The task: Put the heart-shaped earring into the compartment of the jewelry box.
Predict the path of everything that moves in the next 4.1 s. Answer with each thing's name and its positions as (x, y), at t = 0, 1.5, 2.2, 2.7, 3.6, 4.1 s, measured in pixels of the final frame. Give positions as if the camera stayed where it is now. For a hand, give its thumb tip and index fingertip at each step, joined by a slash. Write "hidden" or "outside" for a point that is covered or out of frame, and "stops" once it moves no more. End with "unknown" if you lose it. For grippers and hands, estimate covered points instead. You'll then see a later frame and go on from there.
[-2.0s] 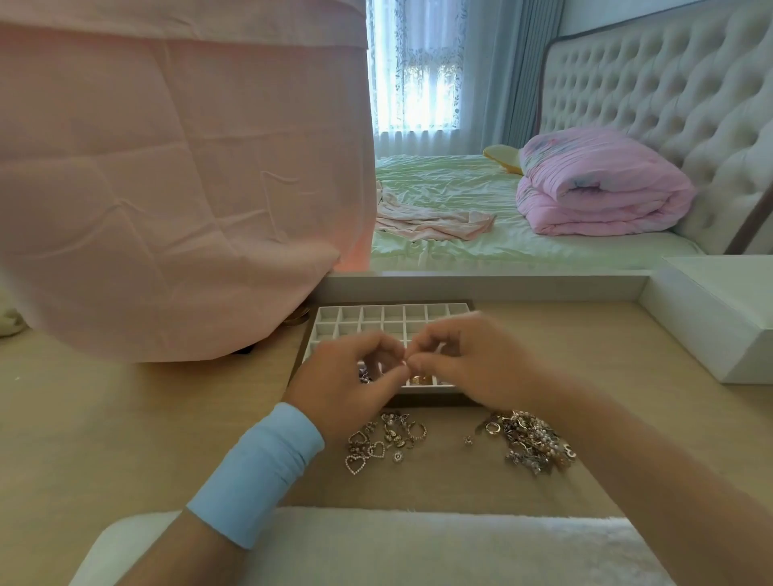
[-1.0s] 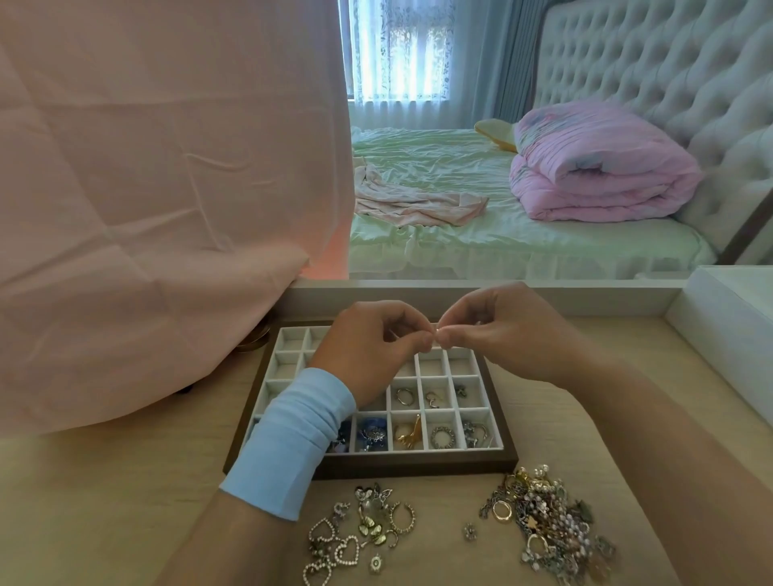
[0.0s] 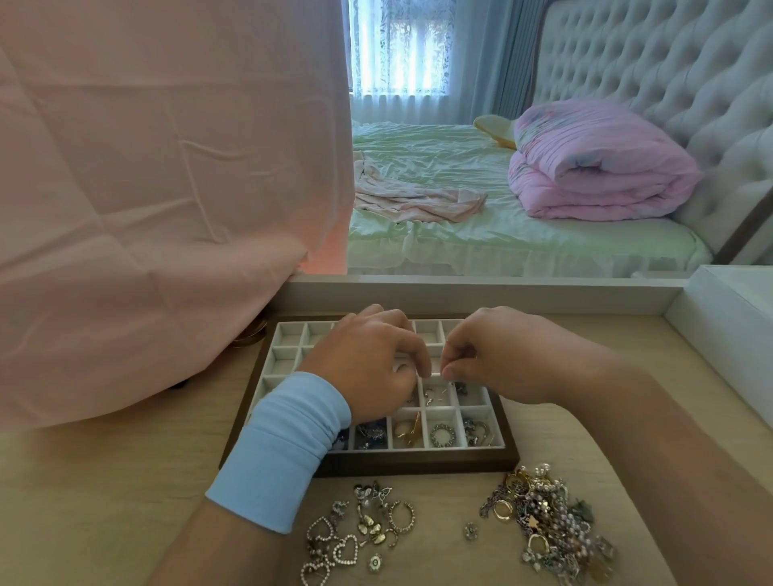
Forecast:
small rhinestone earring: hidden hidden (372, 510) (407, 376) (430, 391) hidden
left hand: (411, 362)/(435, 376) (377, 568)/(378, 538) (369, 526)/(368, 506) (408, 378)/(401, 394) (421, 389)/(437, 385) (406, 466)/(408, 469)
right hand: (439, 364)/(437, 370) (382, 543)/(371, 530) (379, 507)/(374, 509) (407, 374)/(408, 386) (427, 374)/(428, 383) (417, 447)/(412, 443)

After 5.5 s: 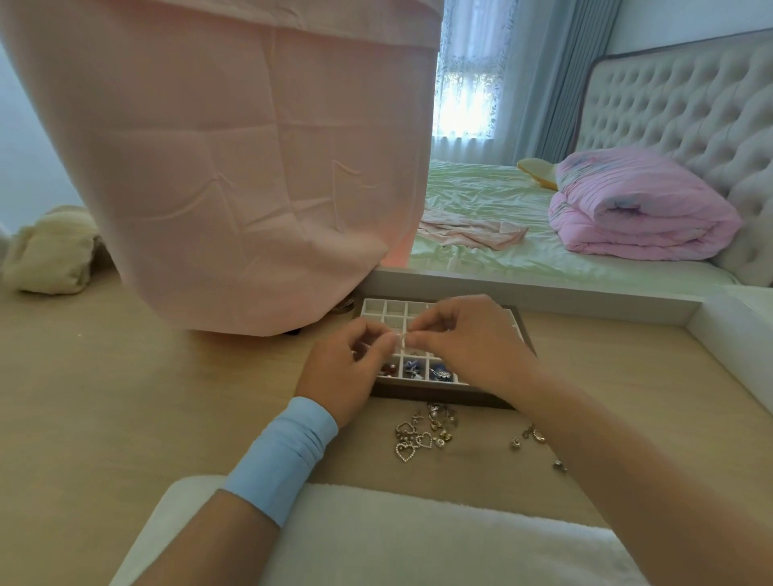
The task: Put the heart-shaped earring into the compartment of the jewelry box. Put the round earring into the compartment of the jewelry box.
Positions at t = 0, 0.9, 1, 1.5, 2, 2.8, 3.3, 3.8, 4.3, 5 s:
pearl heart-shaped earrings: (411, 441) (411, 441) (411, 441) (411, 441) (414, 442) (390, 342) (380, 312) (367, 318) (366, 319) hidden
round gold hoop earring: (402, 337) (361, 341) hidden hidden hidden hidden (366, 350) stops
left hand: (393, 337)/(397, 340) (358, 348)/(361, 337) (361, 346)/(363, 335) (421, 442)/(398, 422) (405, 433)/(402, 428) (380, 323)/(382, 317) (360, 299)/(358, 293) (357, 307)/(360, 303) (364, 313)/(364, 311) (352, 317)/(364, 313)
right hand: (402, 335)/(405, 333) (364, 335)/(361, 348) (370, 325)/(364, 334) (418, 425)/(413, 418) (424, 387)/(405, 385) (392, 351)/(386, 348) (386, 303)/(383, 301) (370, 314)/(369, 314) (374, 301)/(369, 307) (364, 322)/(372, 328)

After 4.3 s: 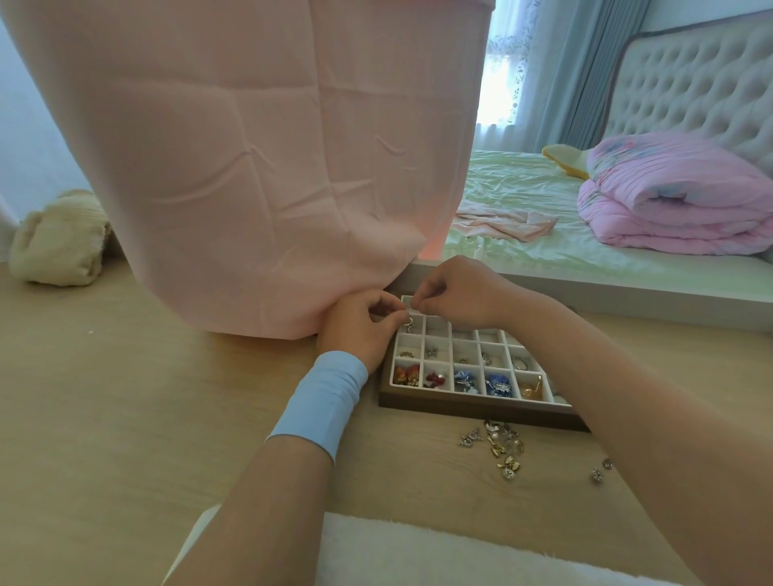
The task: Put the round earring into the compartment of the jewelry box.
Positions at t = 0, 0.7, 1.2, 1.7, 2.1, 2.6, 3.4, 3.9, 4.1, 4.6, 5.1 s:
silver flower earring: hidden hidden hidden hidden hidden hidden (515, 440) (517, 450) (512, 424) (494, 355) (437, 356)
left hand: (407, 312)/(407, 311) (393, 317)/(407, 312) (385, 316)/(403, 312) (395, 322)/(407, 306) (410, 335)/(413, 324) (489, 353)/(496, 355) (477, 453)/(495, 449) (475, 438)/(494, 432) (505, 437)/(512, 418) (466, 347)/(480, 341) (413, 345)/(436, 343)
right hand: (418, 299)/(411, 305) (406, 322)/(413, 329) (400, 323)/(411, 312) (428, 310)/(412, 325) (440, 324)/(409, 331) (536, 384)/(509, 381) (526, 429)/(500, 415) (516, 440)/(499, 434) (518, 418)/(517, 421) (497, 353)/(500, 361) (440, 348)/(439, 353)

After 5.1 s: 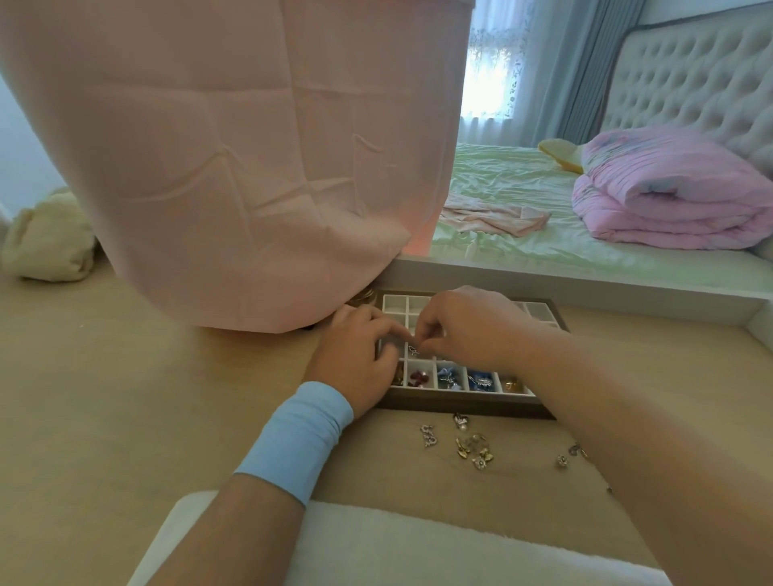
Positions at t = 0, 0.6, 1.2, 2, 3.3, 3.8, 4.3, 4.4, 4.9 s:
round silver stud earring: (460, 422) (460, 422) (457, 417) (479, 301) (469, 352) stops
small gold earring: (477, 441) (477, 441) (477, 441) (477, 441) (477, 441) (477, 441) (477, 441) (473, 442) (480, 422)
left hand: (390, 339)/(413, 336) (397, 345)/(411, 339) (433, 391)/(447, 395) (477, 302)/(479, 296) (459, 333)/(476, 341) (442, 361)/(450, 365) (474, 446)/(473, 423) (475, 449)/(472, 433) (464, 434)/(476, 406)
right hand: (417, 341)/(416, 346) (416, 341)/(412, 346) (456, 403)/(427, 407) (484, 304)/(486, 304) (469, 341)/(460, 349) (462, 368)/(460, 373) (477, 421)/(449, 423) (477, 426)/(460, 425) (489, 408)/(493, 419)

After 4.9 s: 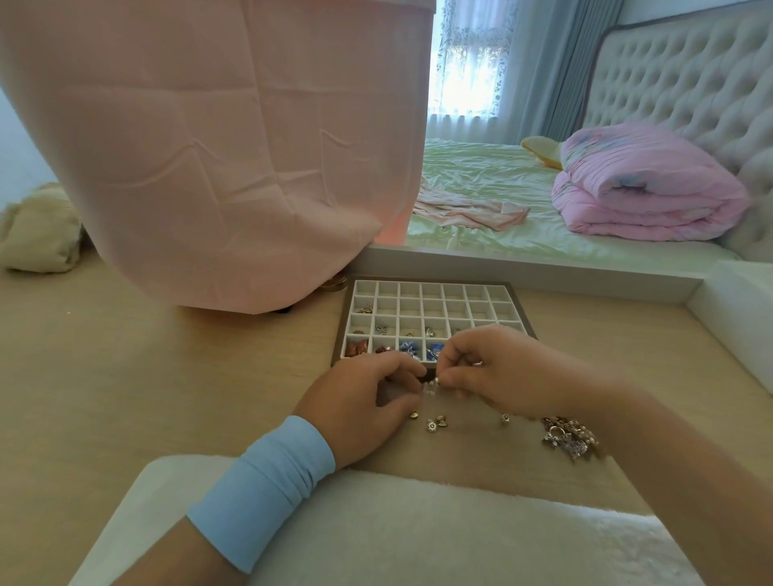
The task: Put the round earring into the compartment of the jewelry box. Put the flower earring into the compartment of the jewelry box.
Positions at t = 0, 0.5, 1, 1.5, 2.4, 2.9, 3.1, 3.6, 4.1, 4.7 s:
small gold earring: (431, 385) (413, 349) (391, 272) (387, 306) stops
small silver flower earring: (385, 397) (385, 397) (385, 397) (385, 397) (385, 397) (391, 394) (390, 392) (388, 355) (401, 339) (398, 304)
left hand: (418, 397)/(428, 372) (407, 349)/(419, 350) (387, 272)/(392, 273) (368, 295)/(377, 293) (403, 336)/(403, 339) (397, 379)/(404, 373) (390, 381)/(393, 381) (387, 359)/(385, 353) (396, 326)/(404, 335) (394, 310)/(399, 298)
right hand: (440, 373)/(443, 382) (416, 343)/(410, 339) (396, 270)/(392, 270) (386, 296)/(385, 299) (411, 368)/(399, 367) (395, 386)/(386, 389) (397, 384)/(391, 387) (392, 359)/(376, 348) (402, 340)/(396, 339) (402, 294)/(406, 297)

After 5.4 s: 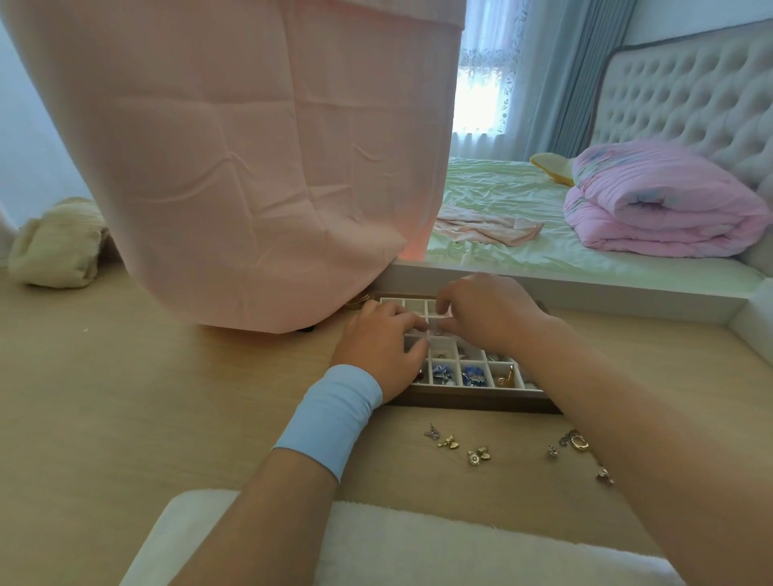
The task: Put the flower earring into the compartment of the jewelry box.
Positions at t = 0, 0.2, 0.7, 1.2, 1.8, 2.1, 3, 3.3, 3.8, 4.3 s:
small silver flower earring: (432, 433) (432, 433) (432, 433) (434, 426) (431, 408) (438, 357) (438, 324) (443, 326) (453, 330) (465, 335)
left hand: (425, 333)/(427, 322) (434, 335)/(438, 326) (436, 417)/(444, 405) (436, 419)/(432, 420) (431, 409)/(441, 396) (431, 356)/(433, 349) (431, 329)/(439, 314) (430, 335)/(433, 308) (440, 336)/(440, 302) (574, 417)/(573, 417)
right hand: (433, 315)/(437, 306) (456, 321)/(452, 321) (444, 409)/(436, 412) (434, 425)/(422, 418) (431, 406)/(426, 404) (441, 359)/(436, 361) (435, 320)/(445, 330) (435, 314)/(447, 321) (475, 323)/(470, 322) (591, 423)/(585, 422)

